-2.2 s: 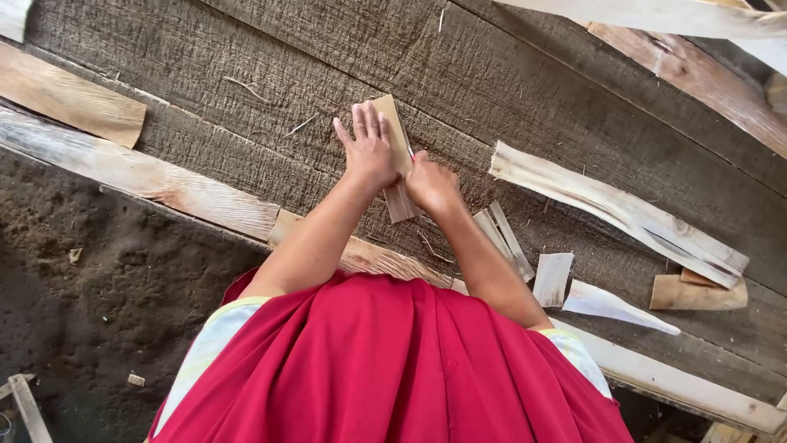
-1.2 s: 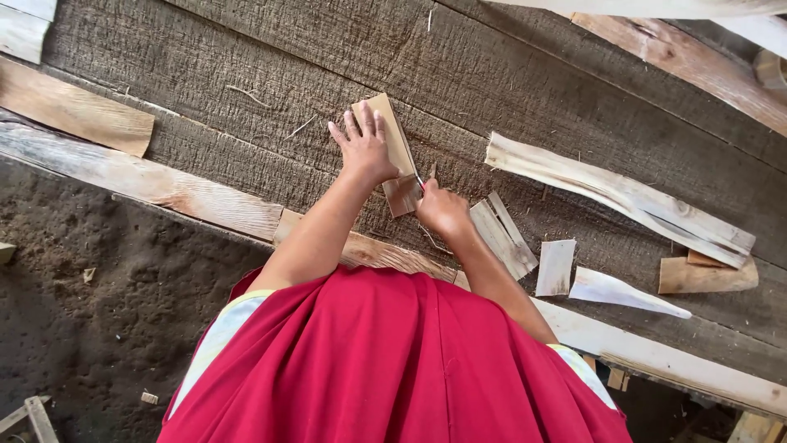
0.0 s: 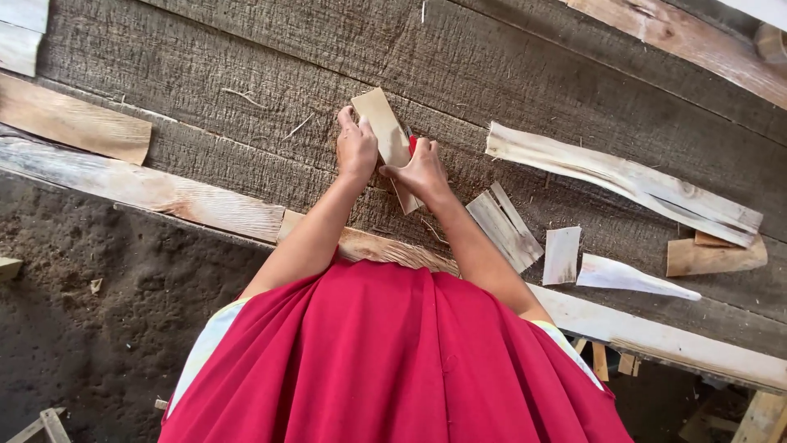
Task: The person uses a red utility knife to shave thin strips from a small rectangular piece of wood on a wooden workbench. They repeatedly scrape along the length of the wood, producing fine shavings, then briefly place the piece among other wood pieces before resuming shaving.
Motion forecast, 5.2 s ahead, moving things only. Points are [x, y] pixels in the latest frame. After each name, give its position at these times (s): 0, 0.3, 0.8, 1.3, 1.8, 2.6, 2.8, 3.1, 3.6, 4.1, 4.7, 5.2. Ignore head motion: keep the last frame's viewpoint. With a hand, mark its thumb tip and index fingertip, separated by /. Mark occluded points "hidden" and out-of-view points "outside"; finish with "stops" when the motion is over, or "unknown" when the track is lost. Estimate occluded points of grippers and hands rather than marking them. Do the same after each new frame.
red utility knife: [413, 146] [426, 152] [431, 148] [431, 142] [438, 141] [428, 127] [427, 134] [430, 136] [433, 139] [435, 142] [451, 135] [457, 150]
rectangular grained wood piece: [387, 158] [392, 153] [398, 154] [398, 159] [396, 163] [393, 166] [394, 162] [398, 165] [401, 167] [394, 160] [393, 151] [390, 151]
smooth tan rectangular template: [382, 128] [395, 122] [430, 116] [430, 115] [430, 115] [430, 115] [430, 115] [430, 115] [430, 115] [430, 115] [435, 119] [442, 127]
thin wood sliver: hidden hidden hidden hidden [422, 156] [444, 122] [444, 122] [444, 122] [444, 122] [460, 122] [476, 123] [483, 135]
left hand: [361, 118]/[348, 109] [372, 117]/[382, 128] [390, 130]/[393, 127] [391, 135]/[392, 127] [409, 146]/[401, 138] [396, 141]/[389, 130] [396, 136]/[388, 123] [398, 135]/[382, 117] [402, 138]/[395, 123] [385, 140]/[363, 119] [373, 138]/[356, 108] [405, 179]/[394, 138]
right hand: [381, 175]/[414, 150] [391, 159]/[419, 150] [410, 152]/[420, 152] [410, 142]/[418, 141] [415, 142]/[423, 142] [417, 128]/[424, 116] [419, 133]/[421, 112] [419, 133]/[414, 110] [422, 136]/[420, 110] [426, 144]/[434, 144] [428, 159]/[454, 131] [439, 171]/[462, 146]

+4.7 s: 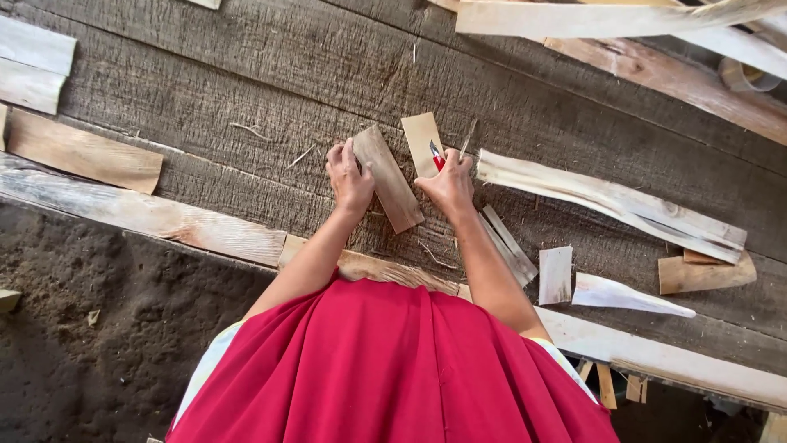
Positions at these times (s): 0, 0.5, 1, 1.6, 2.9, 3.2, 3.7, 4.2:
red utility knife: [440, 164] [447, 177] [410, 222] [409, 218] [434, 209] [445, 199] [415, 192] [417, 200]
smooth tan rectangular template: [424, 149] [431, 156] [400, 205] [398, 198] [398, 199] [399, 198] [391, 198] [391, 198]
left hand: [368, 168]/[352, 141] [399, 205]/[388, 168] [374, 193]/[367, 167] [390, 208]/[371, 171] [395, 206]/[393, 179] [406, 220]/[394, 180] stops
right hand: [420, 186]/[444, 160] [430, 197]/[451, 174] [393, 236]/[418, 214] [395, 232]/[416, 210] [426, 223]/[435, 204] [438, 207]/[441, 197] [415, 205]/[417, 200] [415, 219]/[420, 203]

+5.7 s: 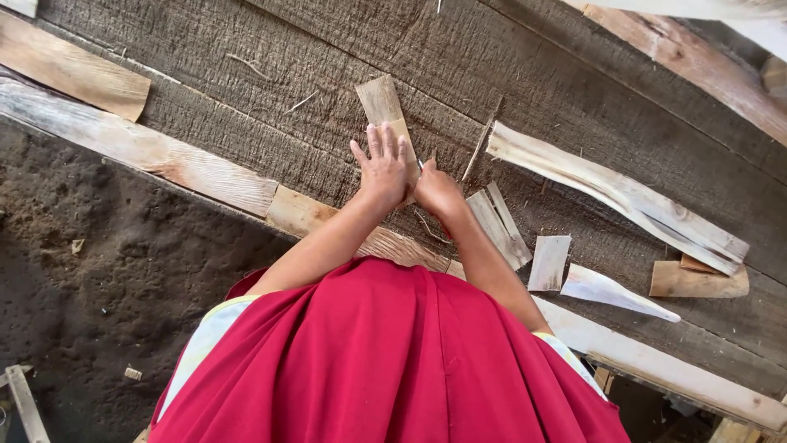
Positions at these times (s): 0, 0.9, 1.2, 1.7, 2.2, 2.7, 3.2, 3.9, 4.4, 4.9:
red utility knife: [423, 171] [424, 172] [424, 182] [437, 181] [448, 181] [434, 176] [429, 178] [370, 145] [196, 116] [122, 43]
rectangular grained wood piece: [390, 137] [390, 137] [390, 137] [390, 137] [393, 136] [358, 125] [347, 134] [293, 110] [158, 71] outside
smooth tan rectangular template: [396, 161] [396, 161] [396, 161] [401, 159] [435, 152] [438, 141] stops
left hand: [409, 186]/[401, 141] [410, 188]/[402, 142] [409, 191]/[401, 143] [402, 180]/[401, 139] [383, 130]/[375, 129] [334, 131]/[335, 129] [322, 144]/[321, 143] [260, 108]/[262, 110] [118, 62]/[123, 67] outside
right hand: [416, 187]/[425, 180] [418, 182]/[425, 178] [417, 195]/[426, 188] [416, 206]/[427, 190] [411, 191]/[449, 180] [411, 180]/[427, 173] [409, 175]/[411, 170] [344, 139]/[358, 133] [171, 135]/[199, 87] [105, 69]/[115, 7]

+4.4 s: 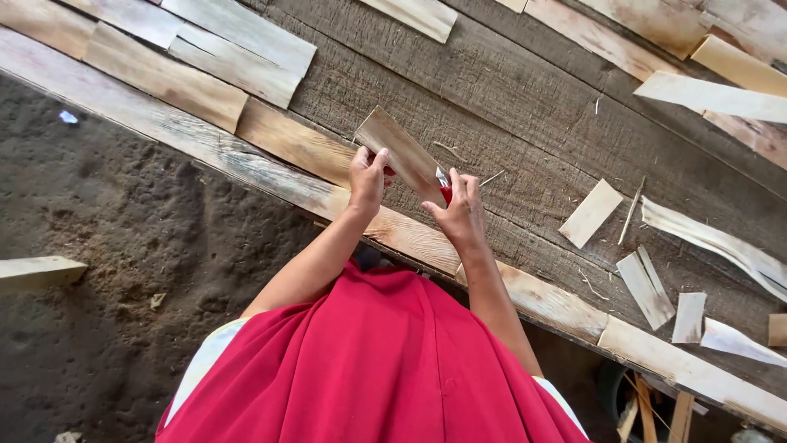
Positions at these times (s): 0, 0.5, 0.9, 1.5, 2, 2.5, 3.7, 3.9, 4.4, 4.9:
red utility knife: [448, 193] [389, 137] [291, 40] outside outside outside [386, 111] [404, 126] [428, 137] [415, 114]
rectangular grained wood piece: [402, 156] [339, 97] [243, 2] outside outside outside [354, 72] [369, 97] [388, 112] [395, 119]
left hand: [384, 151]/[383, 154] [323, 94]/[324, 103] [227, 7]/[235, 15] outside outside outside [327, 85]/[330, 45] [352, 121]/[355, 85] [387, 128]/[391, 87] [392, 134]/[396, 96]
right hand: [423, 208]/[452, 171] [368, 155]/[391, 112] [271, 58]/[295, 24] outside outside outside [370, 113]/[378, 109] [390, 136]/[396, 129] [416, 147]/[420, 144] [399, 123]/[409, 111]

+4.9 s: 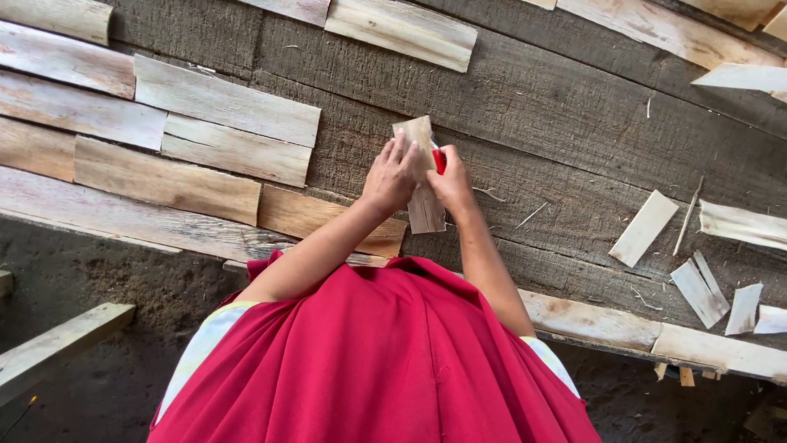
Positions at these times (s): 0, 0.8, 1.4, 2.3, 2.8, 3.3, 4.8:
red utility knife: [439, 161] [471, 171] [472, 166] [458, 180] [466, 191] [473, 184] [447, 199]
rectangular grained wood piece: [419, 175] [437, 189] [442, 198] [392, 165] [406, 155] [419, 147] [418, 145]
left hand: [417, 186]/[416, 145] [422, 196]/[436, 169] [430, 210]/[436, 164] [405, 187]/[372, 147] [413, 172]/[409, 129] [423, 195]/[429, 149] [433, 177]/[430, 147]
right hand: [424, 176]/[431, 157] [452, 181]/[466, 174] [457, 177]/[473, 168] [438, 193]/[450, 187] [443, 199]/[454, 190] [465, 180]/[467, 186] [443, 208]/[448, 206]

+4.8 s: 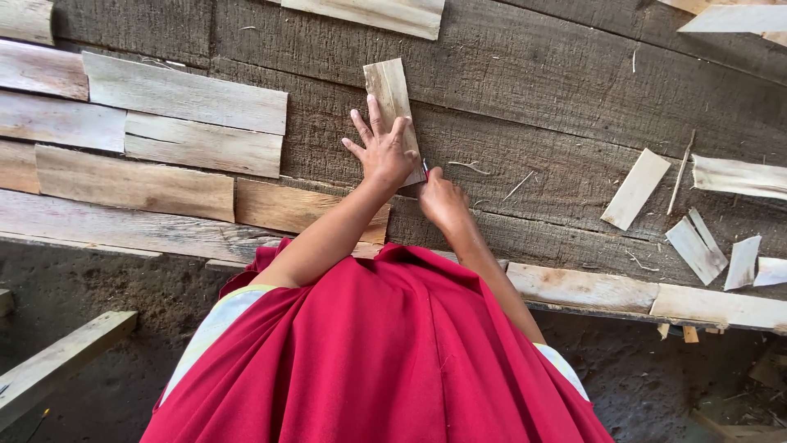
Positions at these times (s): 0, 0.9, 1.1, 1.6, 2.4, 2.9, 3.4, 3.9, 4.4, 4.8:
red utility knife: [429, 177] [428, 173] [428, 174] [430, 186] [448, 174] [456, 144] [447, 184] [454, 155] [441, 134] [440, 133]
rectangular grained wood piece: [395, 123] [395, 123] [395, 123] [395, 123] [395, 120] [392, 138] [419, 161] [421, 173] stops
left hand: [413, 156]/[406, 124] [415, 157]/[407, 126] [414, 157]/[406, 126] [412, 156]/[405, 125] [403, 149]/[389, 101] [421, 141]/[425, 132] [413, 174]/[398, 127] [426, 191]/[428, 142] [422, 190]/[426, 142] [422, 189]/[422, 139]
right hand: [426, 187]/[431, 185] [423, 181]/[428, 178] [424, 184]/[429, 181] [428, 196]/[436, 194] [437, 180]/[438, 178] [444, 155]/[457, 128] [428, 197]/[437, 183] [446, 156]/[450, 159] [430, 141]/[439, 140] [431, 140]/[442, 136]

